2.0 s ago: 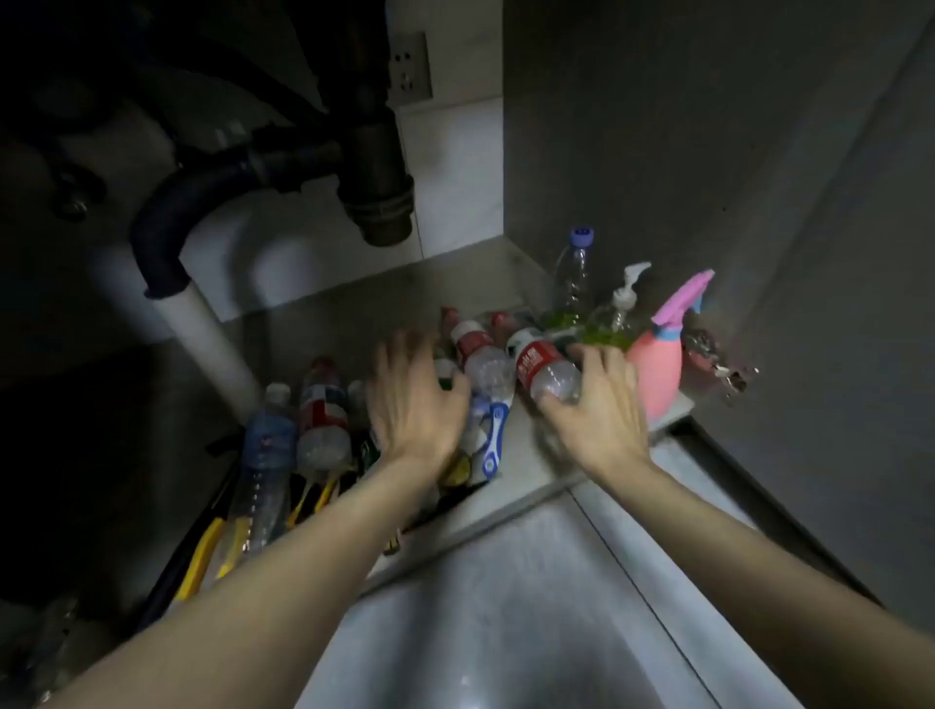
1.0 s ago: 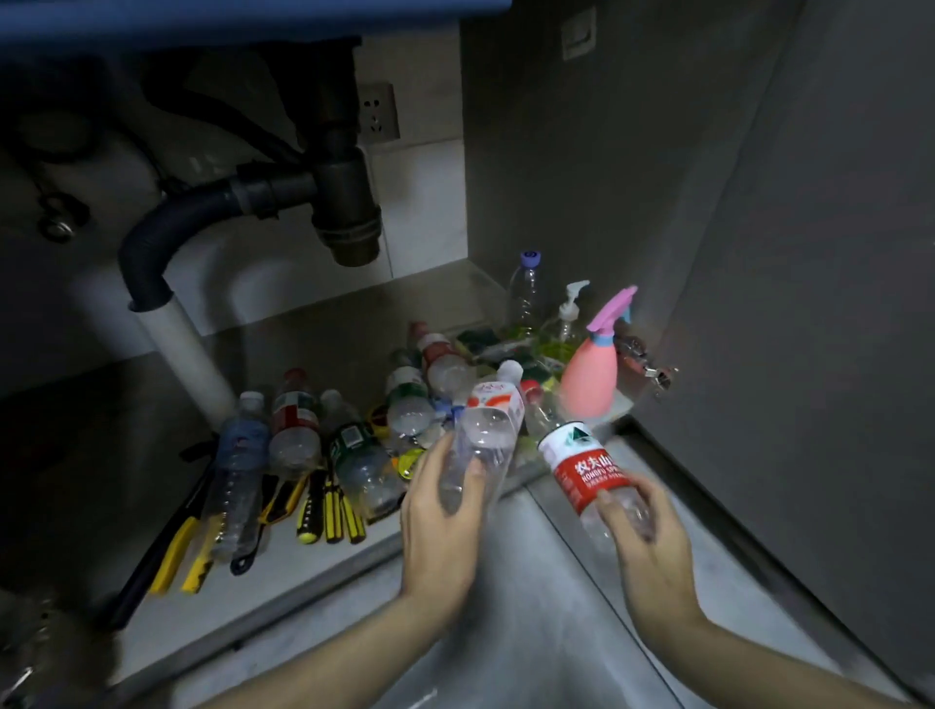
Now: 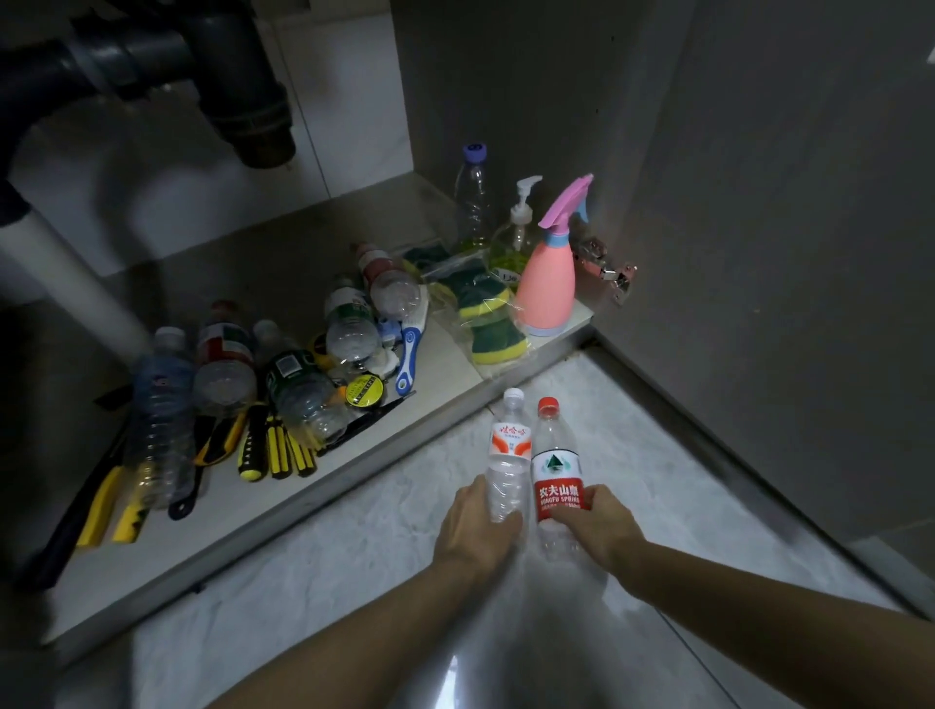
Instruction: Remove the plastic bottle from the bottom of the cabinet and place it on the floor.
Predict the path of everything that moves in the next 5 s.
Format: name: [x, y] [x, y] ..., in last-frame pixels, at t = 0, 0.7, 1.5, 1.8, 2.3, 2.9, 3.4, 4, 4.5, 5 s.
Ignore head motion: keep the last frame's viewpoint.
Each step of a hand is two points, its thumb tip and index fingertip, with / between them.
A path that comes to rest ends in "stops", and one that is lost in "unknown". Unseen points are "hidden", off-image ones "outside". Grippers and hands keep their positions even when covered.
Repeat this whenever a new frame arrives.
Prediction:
green-capped bottle with green-white label: [349, 317] [349, 305] [363, 304] [446, 465] [448, 501] [454, 520] stops
red-capped bottle with red label: [386, 278] [366, 275] [409, 259] [588, 442] [617, 498] [608, 495] [596, 492] stops
red-capped bottle with red label: [224, 355] [224, 355] [224, 355] [224, 355] [224, 355] [224, 355] [222, 348] [244, 336] [403, 539] [391, 558]
white-capped bottle with dark green label: [298, 384] [298, 384] [298, 384] [298, 384] [298, 384] [298, 384] [279, 377] [354, 387] [542, 514] [508, 635]
left hand: [523, 508]/[501, 488] [358, 311]/[330, 300] [393, 343]/[362, 305] [478, 528]/[427, 454] [479, 565]/[428, 493] [441, 551]/[422, 501] [207, 368]/[198, 343] [253, 383]/[243, 354] [409, 628]/[384, 554] [406, 643]/[375, 566]
right hand: [543, 506]/[570, 498] [390, 278]/[406, 264] [429, 288]/[465, 262] [601, 496]/[638, 448] [603, 540]/[646, 519] [595, 501]/[627, 469] [269, 416]/[312, 350] [348, 426]/[402, 367] [539, 589]/[583, 515] outside/[533, 599]

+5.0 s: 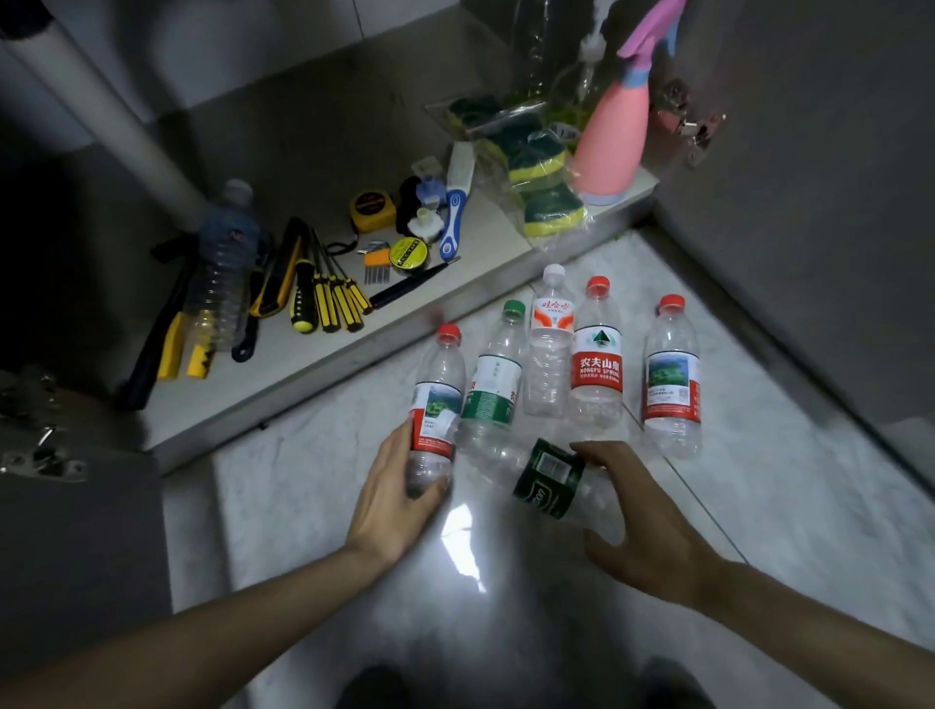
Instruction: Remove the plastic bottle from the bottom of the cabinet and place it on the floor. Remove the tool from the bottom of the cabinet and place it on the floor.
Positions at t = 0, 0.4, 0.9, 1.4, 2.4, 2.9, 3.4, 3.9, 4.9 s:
white-capped bottle with blue label: [224, 266] [224, 266] [224, 266] [222, 230] [285, 289] [445, 403] [575, 555] [575, 548] [575, 548]
round tape roll with yellow label: [408, 254] [408, 254] [408, 254] [408, 254] [389, 253] [523, 370] [678, 503] hidden hidden
claw hammer with black handle: [158, 329] [158, 329] [158, 329] [158, 329] [158, 329] [158, 329] [158, 329] [158, 329] [184, 310]
left hand: [450, 477]/[421, 415] [445, 492]/[417, 417] [314, 340]/[313, 295] [244, 285]/[204, 243] [311, 339]/[252, 296] [432, 470]/[410, 400] [534, 599]/[557, 535] [513, 552]/[531, 507] [169, 343]/[185, 345]
right hand: [573, 539]/[570, 448] [567, 526]/[555, 467] [442, 368]/[419, 328] [440, 263]/[436, 244] [387, 265]/[395, 239] [510, 294]/[509, 306] [648, 500]/[665, 490] [651, 452]/[644, 445] [231, 293]/[239, 295]

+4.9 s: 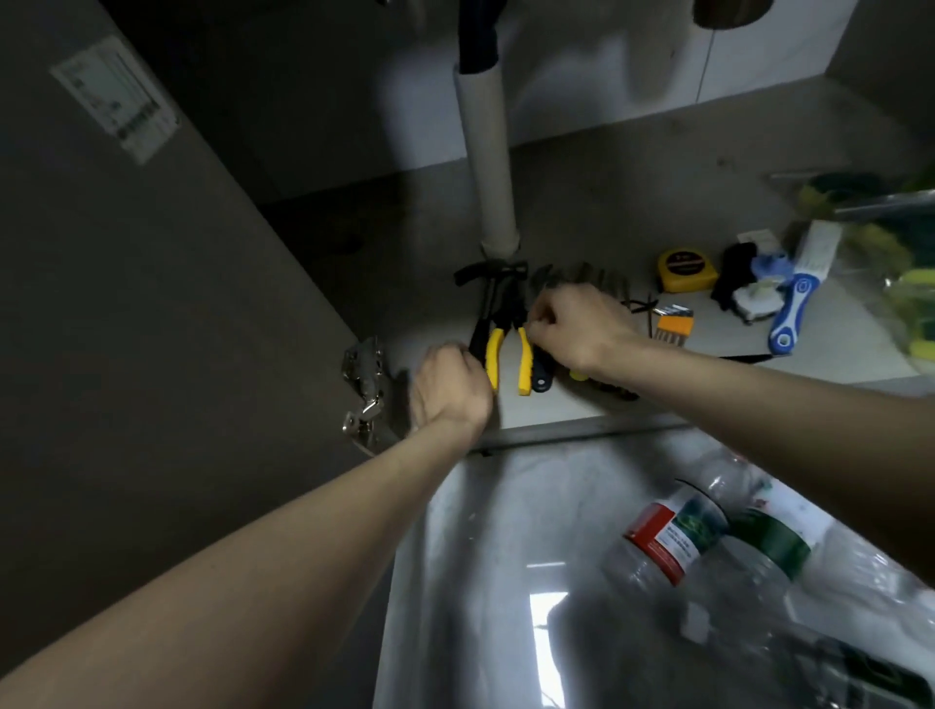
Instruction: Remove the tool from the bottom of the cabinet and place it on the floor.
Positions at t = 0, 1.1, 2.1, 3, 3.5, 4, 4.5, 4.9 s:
claw hammer with black handle: [482, 325] [549, 465] [514, 539] [508, 563] stops
yellow-handled pliers: [510, 336] [743, 575] [565, 645] [580, 650] stops
adjustable wrench with black handle: [542, 351] [542, 351] [542, 351] [542, 351] [542, 351] [554, 306] [554, 319] outside
yellow utility knife: [571, 311] [571, 311] [571, 311] [561, 334] [597, 311] [692, 365] [792, 480] outside
left hand: [460, 350]/[465, 355] [556, 536]/[536, 558] [503, 555]/[497, 558] [504, 346]/[504, 343] [517, 351]/[522, 354] [564, 336]/[539, 350] [561, 337]/[558, 381] outside
right hand: [532, 322]/[532, 324] [676, 534]/[674, 553] outside/[598, 670] [534, 304]/[576, 293] [585, 263]/[601, 285] [695, 337]/[674, 353] [760, 455]/[762, 479] outside

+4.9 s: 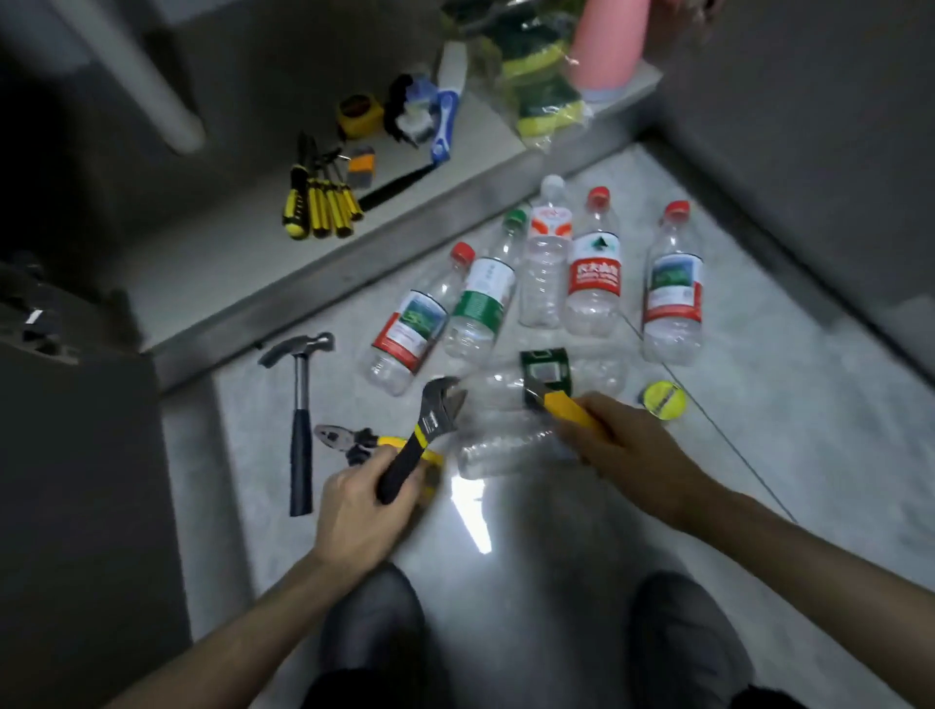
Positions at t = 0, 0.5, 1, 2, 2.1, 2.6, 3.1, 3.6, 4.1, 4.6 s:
adjustable wrench with black handle: [418, 436] [574, 498] [596, 489] hidden hidden hidden [581, 468] stops
yellow utility knife: [567, 409] [721, 480] [700, 469] hidden hidden hidden [699, 462] stops
screwdriver with thick black and yellow grip: [297, 200] [297, 200] [297, 200] [289, 188] [252, 205] [198, 219] [242, 210] [513, 347] [574, 465] [578, 492]
long yellow striped screwdriver: [318, 205] [318, 205] [318, 205] [318, 205] [318, 205] [290, 158] [342, 145] [606, 324] [749, 445] [758, 467]
left hand: [420, 472]/[398, 493] [555, 517]/[541, 508] [548, 504]/[566, 496] [293, 205]/[285, 219] [267, 212]/[253, 232] [189, 210]/[219, 233] [243, 200]/[273, 230] [533, 347]/[516, 378] [588, 470]/[555, 464] [581, 502]/[563, 485]
right hand: [558, 421]/[567, 435] [699, 484]/[714, 494] [700, 438]/[713, 423] [342, 169]/[329, 166] [324, 173]/[322, 178] [289, 207]/[307, 185] [350, 176]/[348, 177] [587, 307]/[591, 348] [726, 447]/[728, 447] [731, 456]/[744, 462]

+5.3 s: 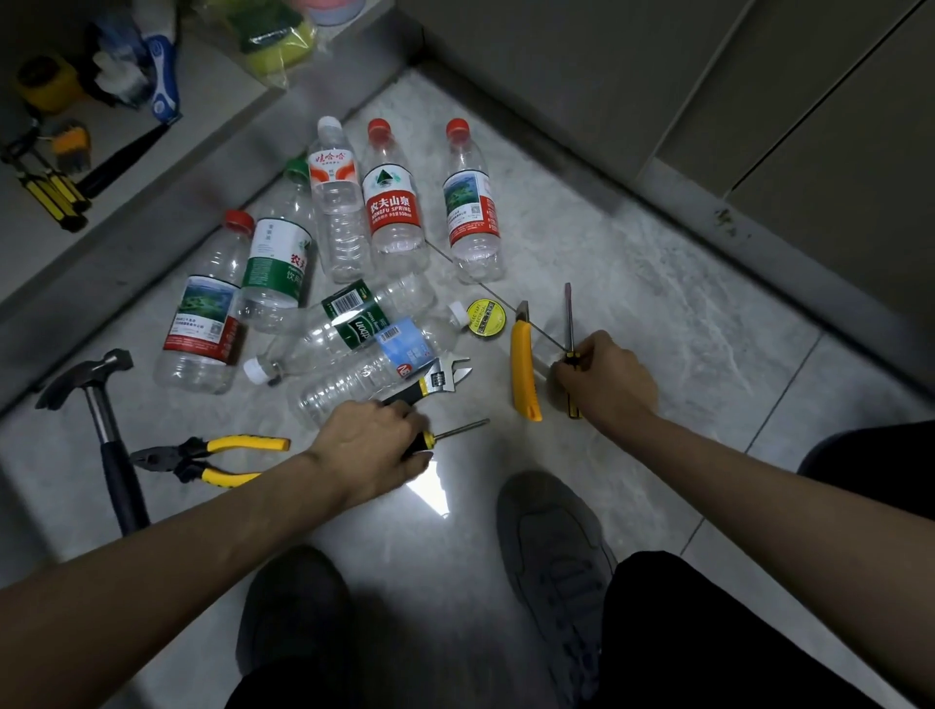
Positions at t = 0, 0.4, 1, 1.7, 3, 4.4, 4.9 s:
screwdriver with thick black and yellow grip: [424, 441] [395, 448] stops
long yellow striped screwdriver: [570, 358] [538, 372] stops
long yellow striped screwdriver: [50, 199] [50, 199] [50, 199] [18, 222] [164, 457] [197, 526] [197, 526]
small yellow striped screwdriver: [67, 190] [67, 190] [67, 190] [67, 185] [269, 438] [340, 541] [340, 541]
left hand: [437, 450]/[430, 426] [408, 380]/[382, 391] [47, 213]/[67, 221] outside [162, 473]/[170, 472] [63, 337]/[70, 346] [51, 173]/[45, 132]
right hand: [561, 359]/[580, 360] [540, 303]/[548, 292] [205, 197]/[187, 198] [20, 165]/[61, 158] [242, 461]/[258, 465] [186, 337]/[202, 353] [134, 156]/[119, 148]

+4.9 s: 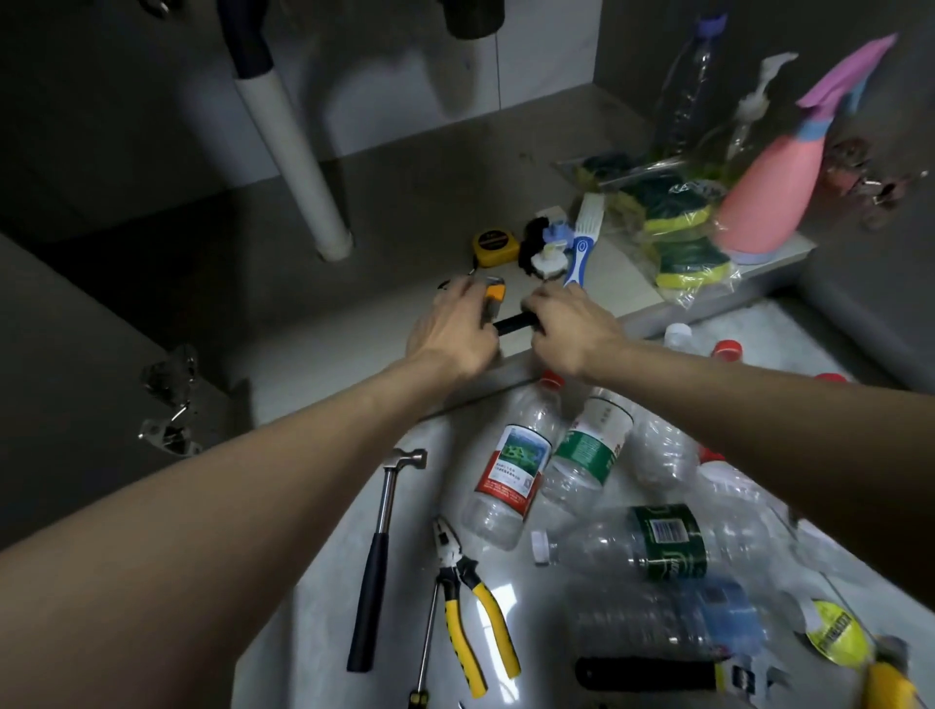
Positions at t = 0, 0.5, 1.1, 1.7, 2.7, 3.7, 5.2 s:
slim black tool: [516, 323] [568, 359] [597, 445] outside outside hidden outside
hex key set in orange holder: [494, 294] [497, 319] [494, 324] hidden outside hidden outside
yellow tape measure: [495, 246] [495, 246] [495, 246] [495, 246] [495, 246] [495, 246] [454, 365]
small white plastic piece: [549, 262] [549, 262] [549, 262] [549, 262] [549, 262] [549, 262] [545, 385]
left hand: [485, 322]/[491, 289] [507, 326]/[489, 323] [489, 331]/[490, 326] [574, 649]/[567, 691] outside/[587, 695] [455, 327]/[465, 331] [477, 370]/[435, 352]
right hand: [544, 327]/[530, 313] [574, 378]/[579, 367] [586, 453]/[606, 445] outside outside [563, 270]/[561, 257] [546, 350]/[551, 381]

